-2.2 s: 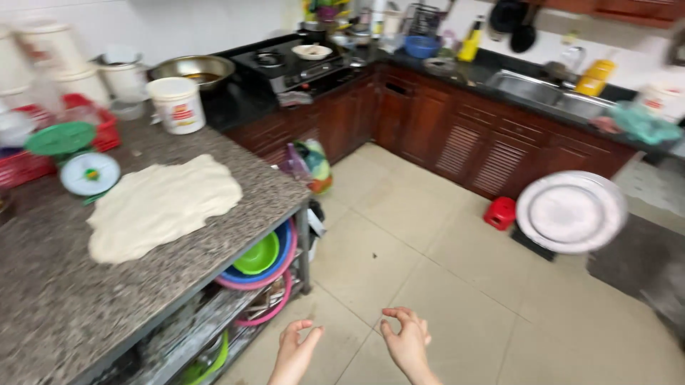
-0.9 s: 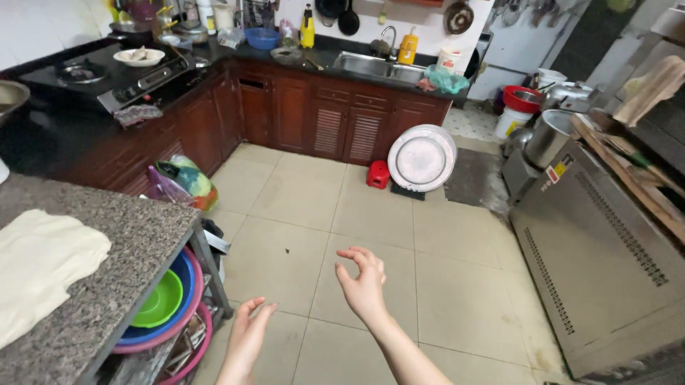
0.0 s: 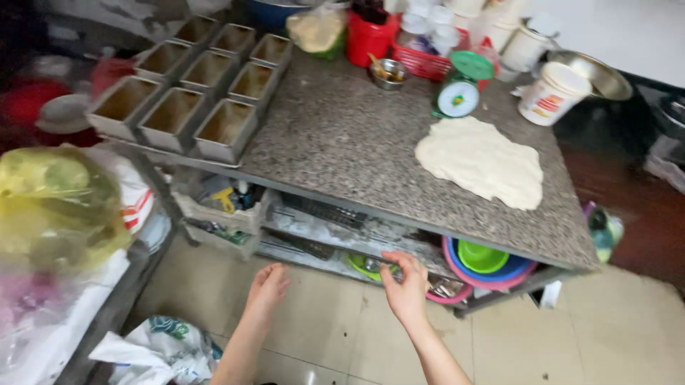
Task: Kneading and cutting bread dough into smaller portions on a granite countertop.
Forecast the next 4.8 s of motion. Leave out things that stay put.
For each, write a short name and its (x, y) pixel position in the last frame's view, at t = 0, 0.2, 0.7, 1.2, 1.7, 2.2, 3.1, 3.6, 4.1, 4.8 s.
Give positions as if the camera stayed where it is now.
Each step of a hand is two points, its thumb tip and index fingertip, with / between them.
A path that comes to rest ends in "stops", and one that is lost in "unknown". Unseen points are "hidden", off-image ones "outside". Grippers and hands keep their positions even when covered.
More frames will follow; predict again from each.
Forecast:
beige plastic tool basket: (223, 203) (223, 203) (223, 203) (223, 203) (204, 190) (212, 196) (206, 206) (209, 208) (225, 223) hidden
left hand: (280, 270)/(280, 268) (227, 261)/(231, 264) (178, 263)/(182, 263) (222, 278)/(219, 275) (220, 211)/(216, 204) (223, 208)/(220, 201) (208, 245)/(207, 239) (199, 245)/(196, 243) (219, 228)/(221, 234) unknown
right hand: (382, 269)/(385, 258) (334, 253)/(336, 242) (278, 229)/(278, 219) (269, 172)/(280, 144) (262, 173)/(276, 149) (274, 168)/(282, 149) (267, 170)/(279, 149) (257, 172)/(270, 146) (270, 189)/(289, 165) (281, 202)/(290, 183)

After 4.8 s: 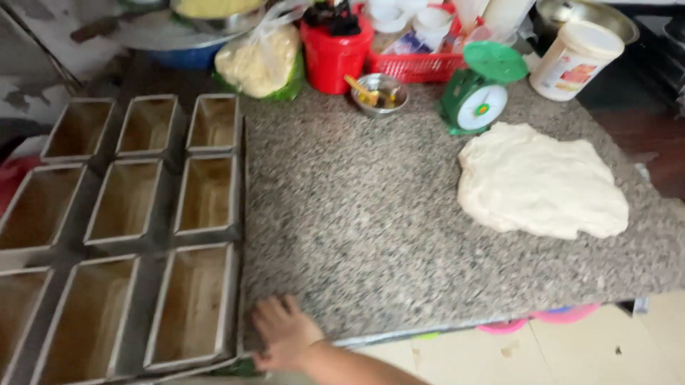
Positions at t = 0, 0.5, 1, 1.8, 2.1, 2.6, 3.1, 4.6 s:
white plastic dough scraper: (594, 37) (594, 37) (594, 37) (594, 37) (594, 37) (578, 61) (577, 69) (553, 149)
large flat slab of dough: (538, 184) (538, 184) (538, 184) (539, 191) (521, 183) (537, 179) (532, 174) (532, 174)
right hand: (253, 364)/(258, 317) (432, 274)/(439, 258) (554, 273)/(577, 272) (558, 209)/(592, 210) (599, 147)/(624, 138) (560, 74)/(592, 57) (568, 81)/(574, 70) (537, 164)/(540, 162)

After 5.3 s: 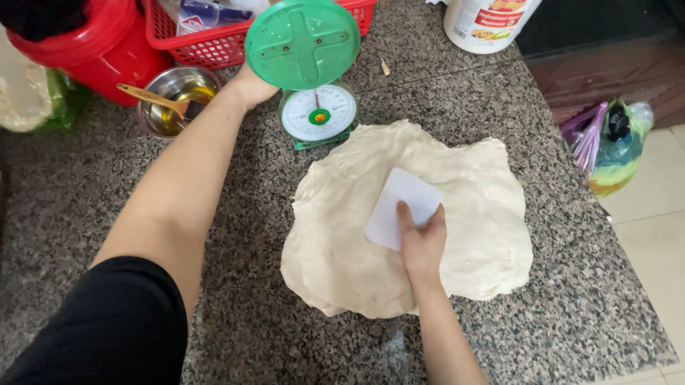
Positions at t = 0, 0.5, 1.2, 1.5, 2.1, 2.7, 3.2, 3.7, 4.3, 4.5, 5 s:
white plastic dough scraper: (402, 209) (404, 209) (401, 208) (399, 210) (362, 224) (254, 300) (247, 301) (251, 292) (287, 312) (306, 299) (304, 294)
large flat slab of dough: (405, 221) (405, 221) (405, 221) (405, 221) (396, 222) (367, 243) (358, 232) (359, 220) (347, 259) (357, 235) (370, 232)
left hand: (304, 61)/(307, 41) (303, 63)/(295, 42) (302, 64)/(297, 47) (298, 67)/(291, 42) (311, 265)/(289, 248) (320, 283)/(266, 273) (311, 281)/(276, 278) (313, 280)/(279, 280) (329, 339)/(301, 328) (367, 307)/(341, 283) (375, 319)/(347, 285)
right hand: (403, 203)/(417, 196) (405, 204)/(419, 194) (404, 204)/(418, 192) (402, 205)/(417, 194) (368, 211)/(377, 202) (283, 284)/(277, 267) (277, 284)/(268, 280) (289, 278)/(269, 276) (314, 289)/(298, 284) (332, 278)/(317, 272) (332, 280)/(312, 279)

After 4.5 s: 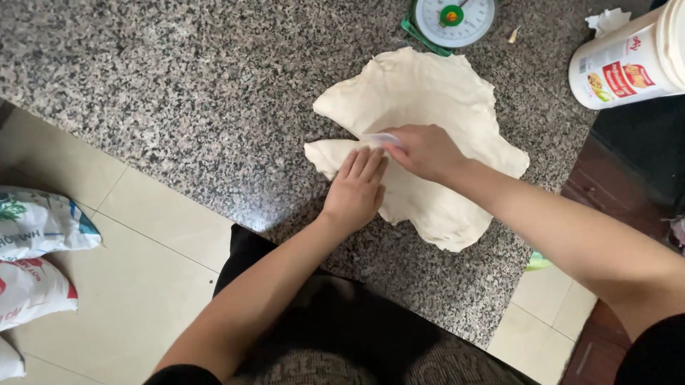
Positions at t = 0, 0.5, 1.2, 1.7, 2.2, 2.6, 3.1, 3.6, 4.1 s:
white plastic dough scraper: (383, 139) (371, 142) (432, 162) (429, 165) (408, 168) (404, 198) (486, 205) (455, 197) (447, 203)
large flat slab of dough: (428, 139) (435, 147) (432, 131) (438, 131) (441, 136) (450, 125) (447, 126) (448, 122) (458, 115)
long strip of dough: hidden hidden (376, 186) (379, 187) (385, 197) (376, 194) (390, 201) (392, 202) (402, 190)
left hand: (382, 190)/(382, 159) (383, 201)/(385, 163) (395, 217)/(398, 182) (421, 219)/(431, 180) (421, 229)/(426, 192) (406, 250)/(420, 215) (447, 242)/(466, 209) (447, 244)/(462, 209) (449, 257)/(465, 223)
right hand: (389, 148)/(380, 135) (377, 151)/(363, 137) (435, 174)/(422, 160) (432, 171)/(422, 159) (417, 171)/(406, 162) (420, 201)/(404, 186) (487, 211)/(479, 196) (460, 201)/(450, 190) (453, 208)/(442, 194)

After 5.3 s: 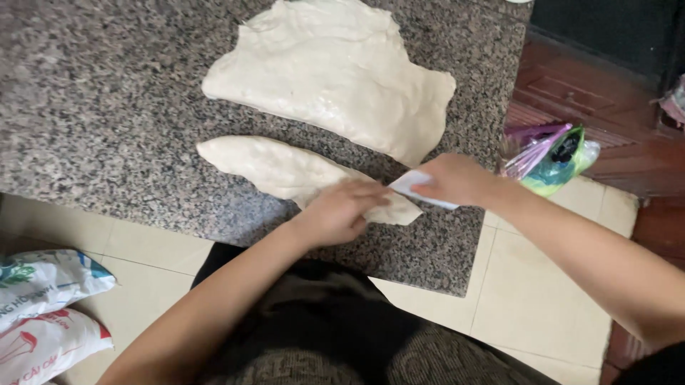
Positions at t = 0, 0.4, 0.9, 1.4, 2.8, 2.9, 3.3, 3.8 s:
white plastic dough scraper: (421, 189) (377, 113) (380, 113) (380, 113) (330, 185) (328, 182) (323, 170) (329, 175)
long strip of dough: (305, 179) (307, 191) (304, 189) (376, 217) (376, 197) (376, 199) (378, 200) (403, 221)
left hand: (355, 215)/(382, 197) (252, 190)/(243, 125) (242, 201)/(261, 152) (276, 220)/(310, 181) (310, 208)/(328, 168) (310, 207)/(326, 172) (307, 203)/(320, 168) (284, 129)/(294, 67)
right hand: (415, 184)/(411, 173) (355, 153)/(371, 103) (351, 233)/(361, 187) (447, 251)/(452, 205) (333, 183)/(356, 174) (329, 182)/(351, 171) (324, 178)/(338, 164) (326, 182)/(346, 169)

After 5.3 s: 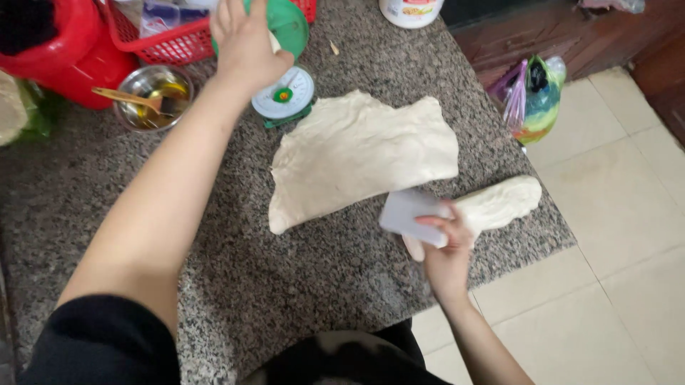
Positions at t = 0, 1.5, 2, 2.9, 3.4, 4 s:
white plastic dough scraper: (413, 216) (408, 213) (402, 206) (407, 204) (404, 214) (508, 230)
long strip of dough: (484, 211) (468, 192) (466, 198) (475, 201) stops
small piece of dough: (270, 41) (232, 80) (232, 80) (269, 49) (262, 62) (234, 62)
left hand: (283, 59)/outside (398, 215)/(399, 209) (395, 227)/(392, 223) (256, 52)/(272, 23) (256, 55)/(271, 47) (396, 246)/(390, 242)
right hand: (416, 230)/(416, 219) (409, 212)/(424, 196) (401, 209)/(412, 200) (404, 213)/(418, 199) (403, 216)/(418, 203) (509, 225)/(533, 216)

